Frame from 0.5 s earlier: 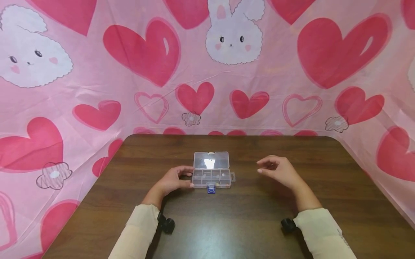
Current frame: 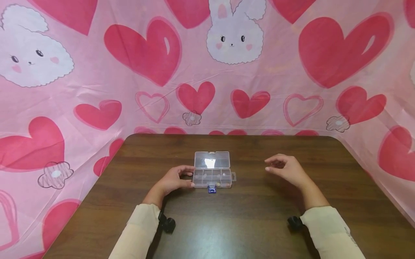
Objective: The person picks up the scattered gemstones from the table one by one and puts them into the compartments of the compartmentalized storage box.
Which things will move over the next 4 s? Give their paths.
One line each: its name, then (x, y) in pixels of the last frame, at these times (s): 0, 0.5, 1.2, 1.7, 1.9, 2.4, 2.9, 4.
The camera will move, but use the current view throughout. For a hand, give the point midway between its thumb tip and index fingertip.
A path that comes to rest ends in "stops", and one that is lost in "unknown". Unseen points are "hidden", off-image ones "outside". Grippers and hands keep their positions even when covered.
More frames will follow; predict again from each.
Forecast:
right hand: (267, 166) (274, 165) (276, 166) (275, 166) (275, 166) (274, 167) (276, 165) (267, 165)

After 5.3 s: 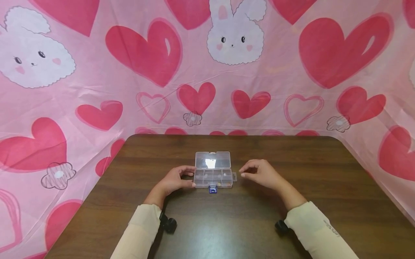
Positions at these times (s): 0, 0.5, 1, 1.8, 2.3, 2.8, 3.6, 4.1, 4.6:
small pale gemstone: (242, 173) (233, 174) (226, 174) (215, 175) (209, 174) (202, 178) hidden hidden hidden
right hand: (241, 175) (232, 176) (226, 177) (215, 178) (210, 177) (201, 180) (201, 180) (210, 175) (220, 175)

